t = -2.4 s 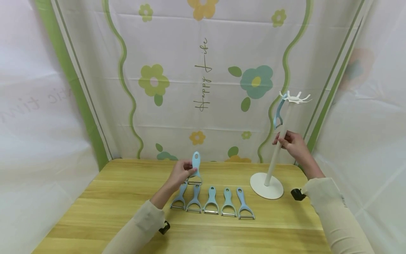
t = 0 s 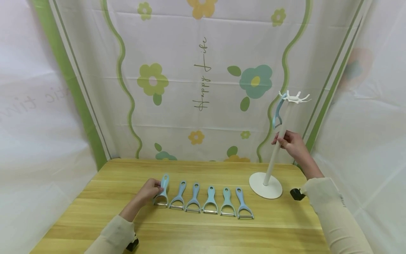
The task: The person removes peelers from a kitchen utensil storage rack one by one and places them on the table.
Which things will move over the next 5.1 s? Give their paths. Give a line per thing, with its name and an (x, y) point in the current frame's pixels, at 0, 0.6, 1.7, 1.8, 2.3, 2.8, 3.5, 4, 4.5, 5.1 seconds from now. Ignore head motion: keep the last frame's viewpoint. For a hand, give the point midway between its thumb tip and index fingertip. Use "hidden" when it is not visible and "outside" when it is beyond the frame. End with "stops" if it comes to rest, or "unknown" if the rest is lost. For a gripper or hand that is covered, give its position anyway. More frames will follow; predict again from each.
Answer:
left hand: (162, 192) (159, 195) (163, 188) (166, 185) (180, 174) (189, 170) unknown

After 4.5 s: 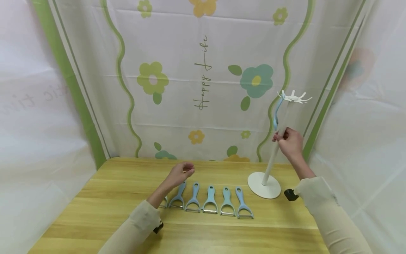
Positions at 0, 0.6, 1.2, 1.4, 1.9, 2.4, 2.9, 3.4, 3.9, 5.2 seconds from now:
light blue peeler: (276, 113) (276, 113) (276, 113) (276, 113) (276, 113) (276, 113) (279, 114) (278, 115) (277, 113) (262, 122)
left hand: (194, 169) (214, 156) (240, 141) (247, 137) (262, 127) (278, 116) (279, 111) (280, 110) (279, 108) (265, 120)

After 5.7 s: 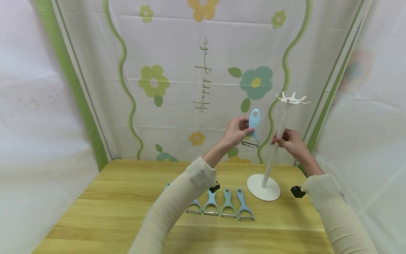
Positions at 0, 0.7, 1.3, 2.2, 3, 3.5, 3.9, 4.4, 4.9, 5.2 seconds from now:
light blue peeler: (252, 128) (240, 137) (229, 143) (211, 153) (199, 161) (192, 164) (187, 165) (181, 168) (171, 171) (165, 174)
left hand: (255, 127) (242, 136) (230, 142) (212, 153) (199, 161) (192, 164) (187, 165) (180, 168) (170, 171) (165, 174)

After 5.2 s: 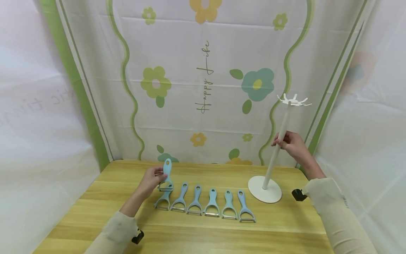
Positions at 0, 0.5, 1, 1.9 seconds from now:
light blue peeler: (166, 175) (157, 180) (150, 187) (150, 194)
left hand: (166, 175) (156, 180) (148, 185) (149, 193)

